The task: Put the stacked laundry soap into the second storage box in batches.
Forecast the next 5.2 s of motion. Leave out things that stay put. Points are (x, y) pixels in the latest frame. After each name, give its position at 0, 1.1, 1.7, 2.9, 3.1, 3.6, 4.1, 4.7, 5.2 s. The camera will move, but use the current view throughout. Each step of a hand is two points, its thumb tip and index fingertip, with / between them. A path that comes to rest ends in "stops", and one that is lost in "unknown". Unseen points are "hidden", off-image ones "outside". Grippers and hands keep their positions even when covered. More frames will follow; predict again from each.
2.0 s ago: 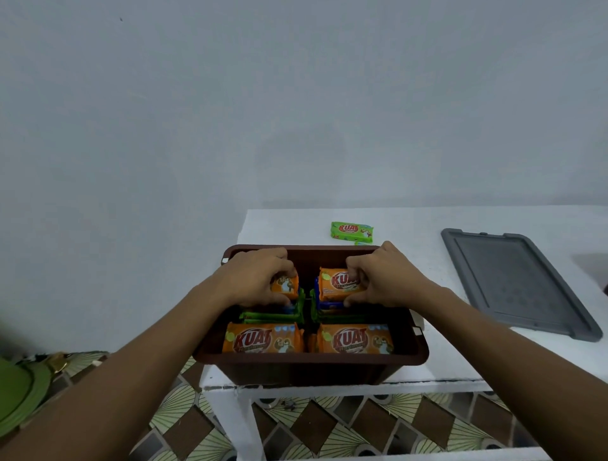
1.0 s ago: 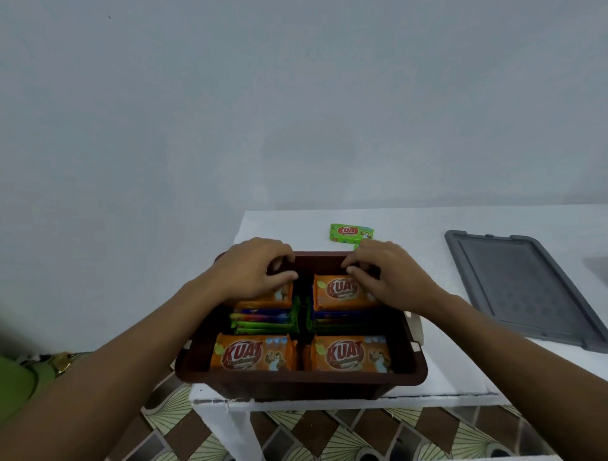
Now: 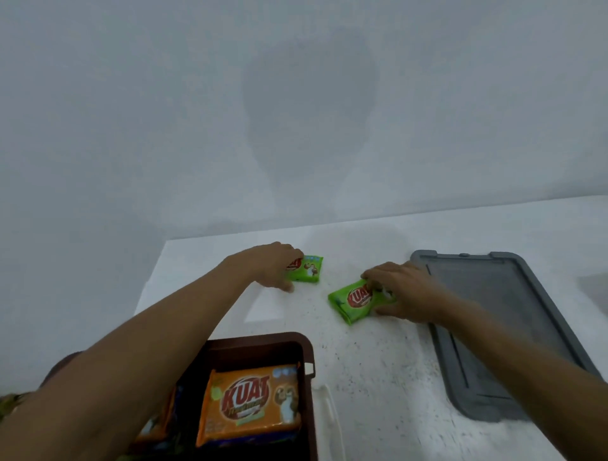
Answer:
green soap packet: (300, 268) (155, 369) outside outside outside (252, 422) (263, 405) stops
green soap packet: (360, 298) (287, 357) outside outside outside (384, 408) (389, 398) stops
orange soap packet: (152, 421) (152, 421) (152, 421) (152, 421) (139, 411) (262, 349) (270, 351) stops
orange soap packet: (250, 403) (250, 403) (250, 403) (250, 403) (254, 398) (361, 331) (363, 318) stops
brown storage box: (190, 418) (190, 418) (190, 418) outside outside (316, 415) (332, 440) stops
left hand: (293, 286)/(301, 254) (168, 421)/(175, 349) outside (113, 424)/(128, 388) (119, 411)/(132, 382) (268, 342)/(270, 317) (301, 362)/(311, 304) (295, 368)/(316, 340) (299, 367)/(324, 343)
right hand: (369, 308)/(361, 278) (277, 409)/(275, 325) outside (290, 415)/(260, 373) (299, 397)/(267, 369) (391, 337)/(372, 314) (348, 366)/(327, 337) (367, 347)/(319, 332) (381, 342)/(332, 327)

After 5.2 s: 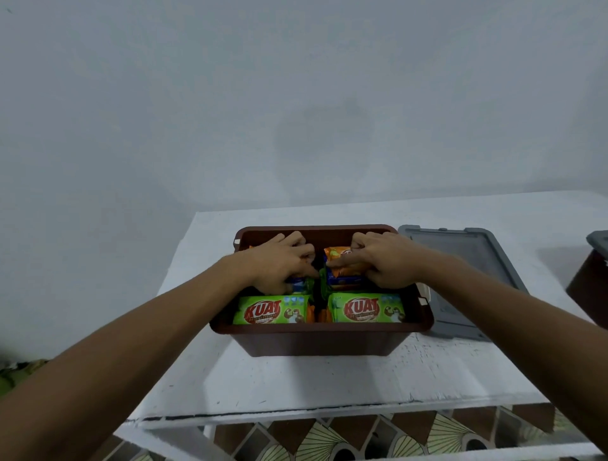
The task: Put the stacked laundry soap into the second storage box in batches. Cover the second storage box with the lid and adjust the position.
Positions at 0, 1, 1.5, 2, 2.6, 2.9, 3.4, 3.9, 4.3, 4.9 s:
green soap packet: (272, 310) (271, 314) (283, 316) (283, 316) (283, 316) hidden hidden hidden hidden hidden
gray box lid: (462, 276) (462, 276) (462, 276) (515, 331) (517, 338) (436, 281) (314, 267) (318, 268) (324, 271) (324, 270)
left hand: (300, 287)/(320, 274) (311, 296)/(296, 309) (354, 259)/(359, 249) (519, 290)/(512, 280) (518, 278)/(489, 251) (409, 221)/(396, 215) (238, 264)/(220, 250) (241, 276)/(241, 269) (247, 275)/(235, 244) (237, 254)/(224, 233)
right hand: (362, 270)/(326, 258) (352, 287)/(351, 291) (423, 263)/(414, 251) (532, 381)/(556, 377) outside (574, 347)/(589, 315) (403, 261)/(401, 236) (402, 266)/(408, 252) (398, 266)/(409, 247) (401, 255)/(395, 267)

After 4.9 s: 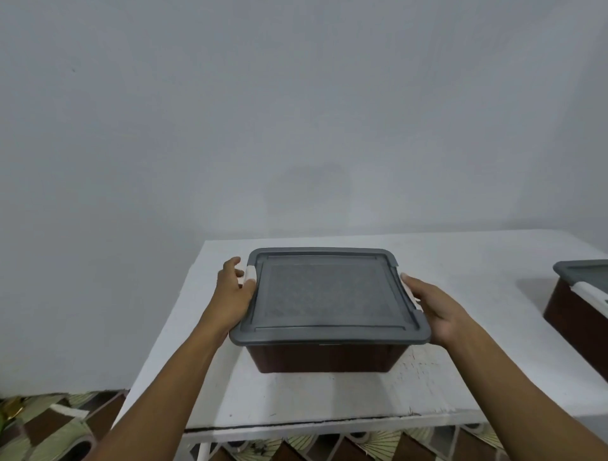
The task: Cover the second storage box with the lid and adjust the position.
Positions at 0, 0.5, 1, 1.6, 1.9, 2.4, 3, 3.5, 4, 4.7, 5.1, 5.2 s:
brown storage box: (326, 331) (326, 331) (326, 331) (356, 301) (364, 264) (358, 238) stops
gray box lid: (327, 294) (327, 293) (326, 293) (354, 272) (359, 242) (353, 217) stops
brown storage box: (583, 326) (583, 326) (583, 326) (583, 326) (583, 326) (583, 326) (583, 326) (583, 326) outside (526, 318) (545, 315) (545, 315)
gray box lid: (589, 278) (589, 278) (589, 278) (589, 278) (589, 278) (589, 278) (589, 278) (589, 278) outside (534, 285) (535, 268) (539, 254)
left hand: (253, 274)/(241, 256) (252, 280)/(254, 245) (281, 285)/(265, 258) (313, 265)/(297, 251) (317, 238)/(312, 229) (317, 214)/(313, 205) (321, 207)/(321, 218) (381, 236)/(359, 228) (579, 275)/(552, 283) (466, 259)/(480, 262) (448, 232)/(428, 235) (448, 210)/(422, 219)
right hand: (396, 277)/(392, 288) (389, 272)/(394, 242) (363, 283)/(371, 259) (417, 267)/(416, 260) (414, 240)/(409, 238) (404, 212)/(398, 214) (402, 213)/(396, 220) (481, 244)/(471, 233) outside outside/(589, 257) outside outside

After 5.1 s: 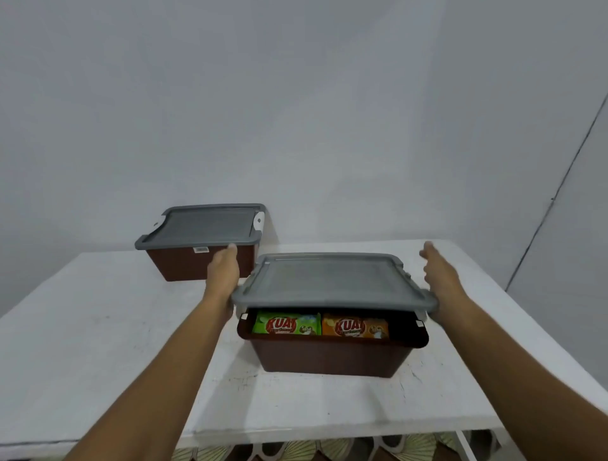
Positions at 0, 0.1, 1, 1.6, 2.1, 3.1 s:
brown storage box: (330, 333) (330, 333) (328, 332) (326, 307) (320, 268) (316, 242)
gray box lid: (333, 280) (335, 266) (329, 297) (327, 277) (320, 243) (315, 221)
left hand: (230, 244)/(230, 247) (228, 222)/(227, 231) (282, 287)/(264, 275) (282, 256)/(273, 249) (302, 247)/(290, 238) (286, 217)/(273, 216)
right hand: (427, 242)/(421, 250) (433, 222)/(427, 235) (378, 292)/(396, 277) (372, 271)/(381, 264) (360, 237)/(364, 237) (362, 211)/(363, 221)

